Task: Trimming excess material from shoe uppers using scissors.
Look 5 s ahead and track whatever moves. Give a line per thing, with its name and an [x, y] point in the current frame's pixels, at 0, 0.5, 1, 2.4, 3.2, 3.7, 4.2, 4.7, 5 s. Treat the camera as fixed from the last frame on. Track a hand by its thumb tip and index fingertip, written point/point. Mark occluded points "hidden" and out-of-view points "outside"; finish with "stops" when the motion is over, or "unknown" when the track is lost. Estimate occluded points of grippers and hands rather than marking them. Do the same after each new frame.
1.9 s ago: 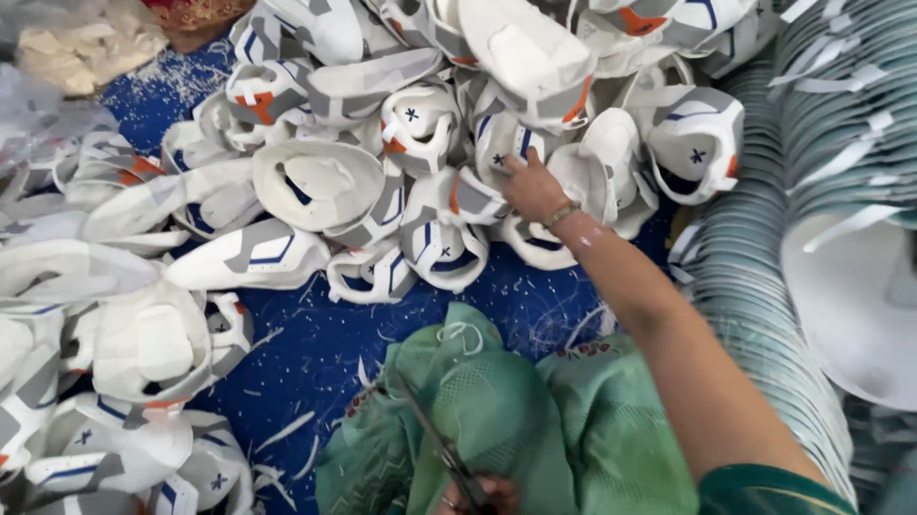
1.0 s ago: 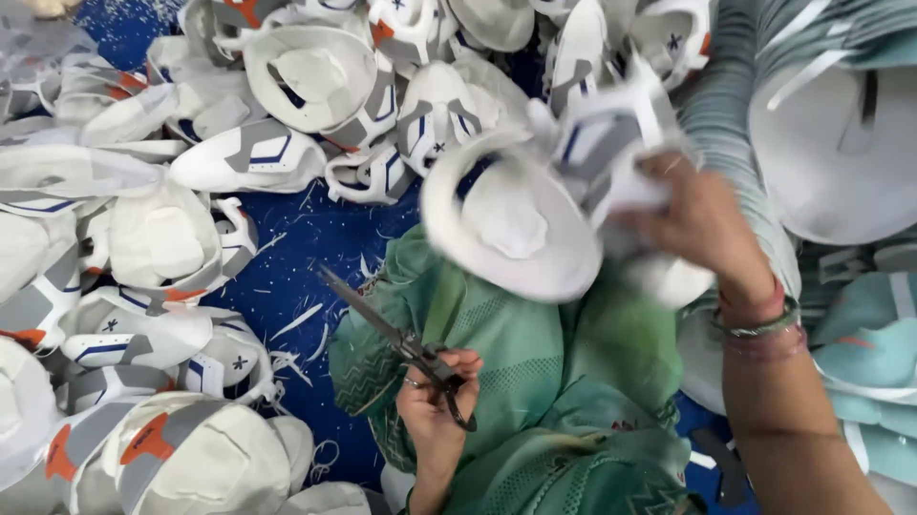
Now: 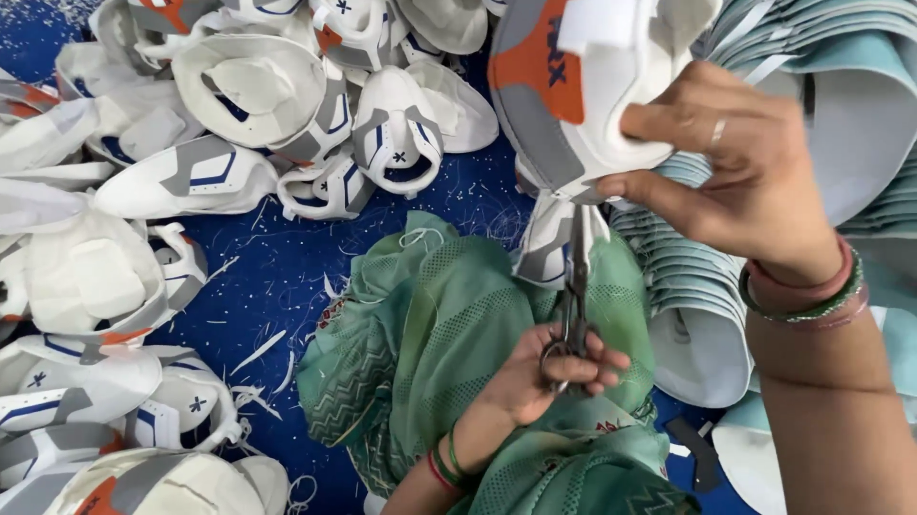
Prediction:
metal scissors: [576, 293] [571, 296] [508, 304] [407, 362] [421, 358] [428, 354] [388, 297] [361, 322] [382, 317]
white shoe upper with grey panels and orange heel: [587, 86] [575, 87] [633, 100] [447, 278] [459, 278] [455, 278] [471, 281] [462, 260] [503, 266]
left hand: [583, 376]/[592, 360] [550, 392]/[600, 368] [538, 368]/[542, 335] [368, 414]/[359, 383] [377, 413]/[374, 387] [378, 404]/[375, 378] [436, 318]/[404, 298] [423, 341]/[397, 328] [449, 347]/[437, 342]
right hand: [611, 191]/[629, 126] [635, 175]/[643, 85] [658, 183]/[659, 91] [482, 319]/[465, 308] [525, 251]/[526, 251] [502, 281]/[494, 269] [539, 260]/[534, 233] [482, 271]/[478, 233] [565, 241]/[544, 225]

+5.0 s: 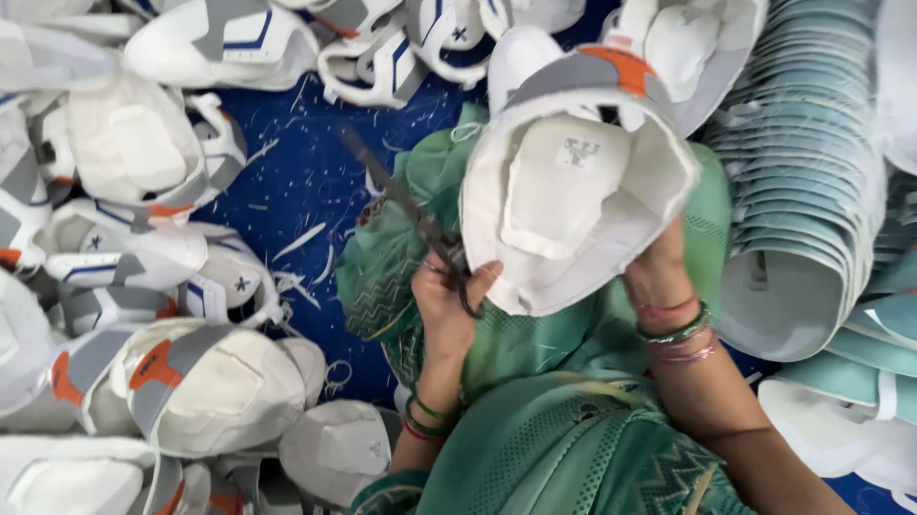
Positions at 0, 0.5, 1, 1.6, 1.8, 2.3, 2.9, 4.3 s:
metal scissors: [427, 229] [401, 247] [441, 280] [402, 260] [433, 219] [438, 238] [448, 275] [403, 225]
white shoe upper with grey panels and orange heel: [573, 186] [543, 206] [540, 207] [543, 204] [562, 209] [570, 168] [590, 126] [542, 294]
left hand: [497, 272]/[485, 263] [459, 288]/[431, 260] [399, 329]/[389, 289] [404, 306]/[388, 280] [483, 247]/[453, 219] [504, 275]/[481, 259] [406, 315]/[399, 287] [438, 279]/[454, 261]
right hand: [661, 165]/[637, 140] [516, 250]/[504, 239] [526, 243]/[523, 233] [524, 251]/[519, 245] [563, 349]/[558, 343] [623, 204]/[593, 174] [641, 159]/[607, 132] [598, 265]/[564, 229]

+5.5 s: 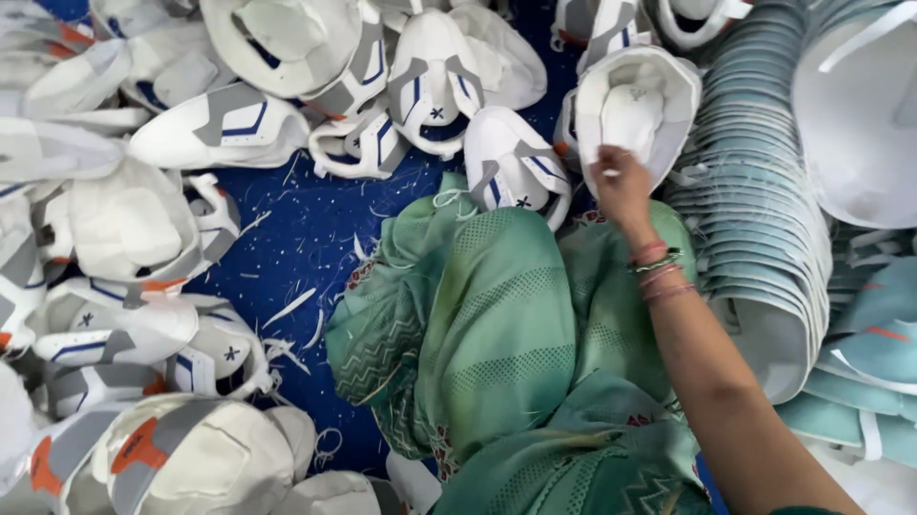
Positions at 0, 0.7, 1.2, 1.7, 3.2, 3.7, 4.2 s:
metal scissors: hidden [144, 480] outside outside [386, 350] [510, 365] [538, 366]
white shoe upper with grey panels and orange heel: hidden outside outside outside [531, 204] [537, 237] [528, 248]
white shoe upper with grey panels and orange heel: [635, 117] hidden hidden hidden [680, 137] stops
left hand: [412, 315]/[411, 296] [174, 502]/[135, 507] outside outside [441, 364]/[423, 349] [479, 425]/[463, 367] [526, 434]/[503, 384]

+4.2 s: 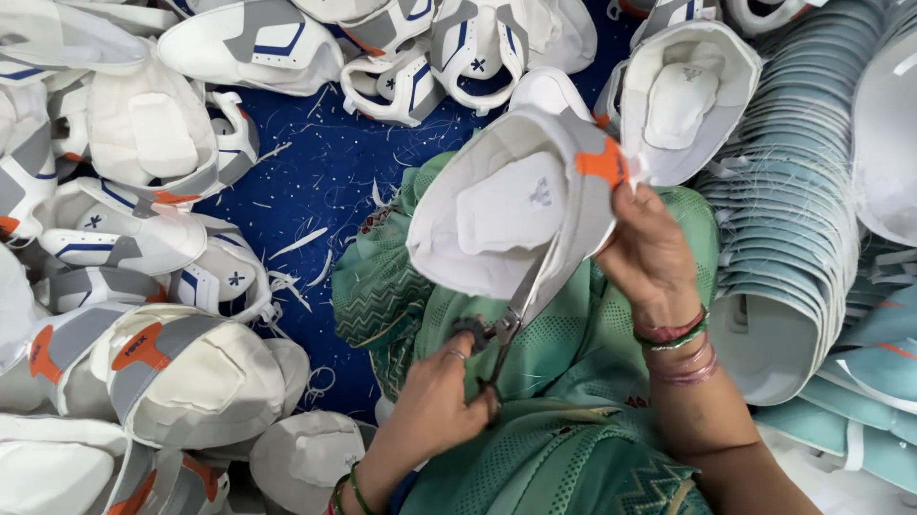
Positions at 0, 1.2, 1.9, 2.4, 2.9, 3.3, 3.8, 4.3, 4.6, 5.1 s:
metal scissors: [507, 323] [503, 336] [518, 343] [518, 344] [511, 350] [523, 356] [527, 352] [522, 331] [520, 327] [525, 319]
white shoe upper with grey panels and orange heel: [516, 207] [531, 197] [536, 200] [553, 198] [573, 191] [558, 188] [523, 204] [549, 183] [582, 165] [577, 184]
left hand: [485, 388]/[469, 337] [467, 391]/[466, 360] [488, 414]/[486, 352] [482, 405]/[489, 377] [471, 426]/[481, 384] [478, 414]/[497, 387] [489, 423]/[513, 386] [493, 414]/[487, 370] [489, 401]/[493, 380] [498, 405]/[504, 376]
right hand: [629, 187]/[596, 164] [657, 194]/[631, 162] [647, 215]/[625, 168] [661, 233]/[643, 172] [655, 273]/[626, 228] [632, 296]/[601, 259] [611, 275]/[578, 250] [589, 288]/[576, 255] [583, 285]/[581, 254] [569, 308]/[567, 284]

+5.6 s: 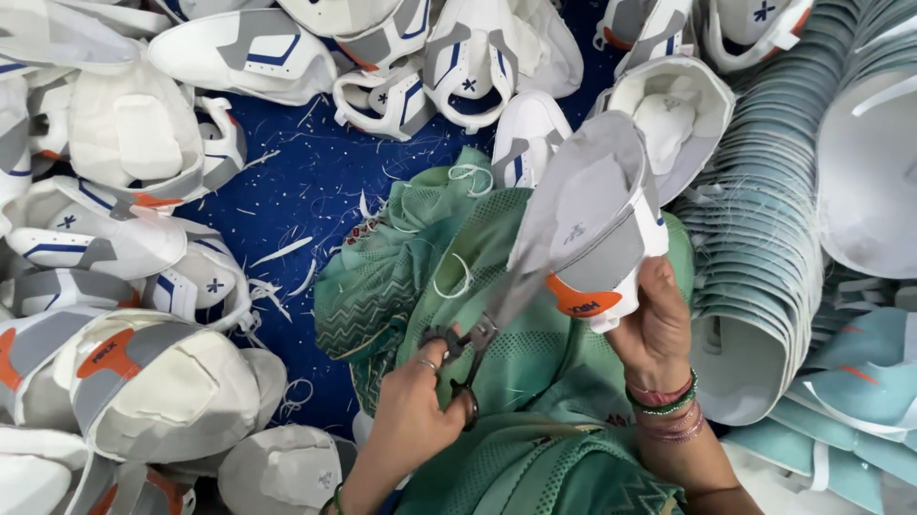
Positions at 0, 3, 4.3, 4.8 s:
metal scissors: [484, 329] [667, 247] [461, 314] [470, 308]
white shoe upper with grey panels and orange heel: [673, 117] outside [530, 233] [534, 238]
white shoe upper with grey panels and orange heel: [530, 140] [663, 128] [594, 147] [594, 147]
left hand: [464, 389]/[452, 336] [675, 324]/[682, 304] [417, 348]/[413, 311] [413, 339]/[418, 310]
right hand: [654, 265]/[626, 232] outside [562, 291]/[557, 271] [601, 259]/[603, 259]

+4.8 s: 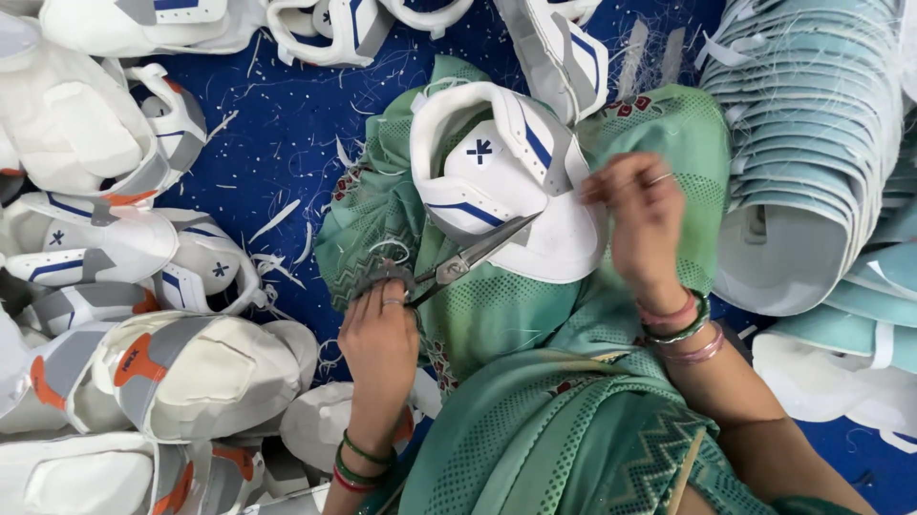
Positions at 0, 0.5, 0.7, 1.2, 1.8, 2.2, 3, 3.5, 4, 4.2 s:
metal scissors: [456, 266] [464, 265] [468, 256] [437, 239] [433, 257] [426, 225] [422, 276] [439, 284] [379, 249] [407, 190]
white shoe upper with grey panels and orange heel: [509, 179] [495, 180] [495, 178] [504, 178] [541, 178] [544, 184] [534, 184] [536, 183] [535, 183] [542, 166]
left hand: [401, 312]/[399, 281] [412, 311]/[406, 274] [418, 309]/[414, 279] [462, 295]/[453, 262] [481, 268]/[455, 269] [475, 261]/[446, 249] [364, 319]/[358, 288] [381, 326]/[379, 303] [415, 294]/[384, 271] [470, 224]/[443, 216]
right hand: [594, 189]/[595, 189] [548, 212]/[548, 200] [564, 195]/[570, 196] [487, 238]/[484, 183] [619, 170]/[616, 134] [510, 239]/[494, 222] [513, 193]/[511, 195] [509, 194]/[509, 199] [512, 197]/[512, 202] [561, 329]/[554, 324]

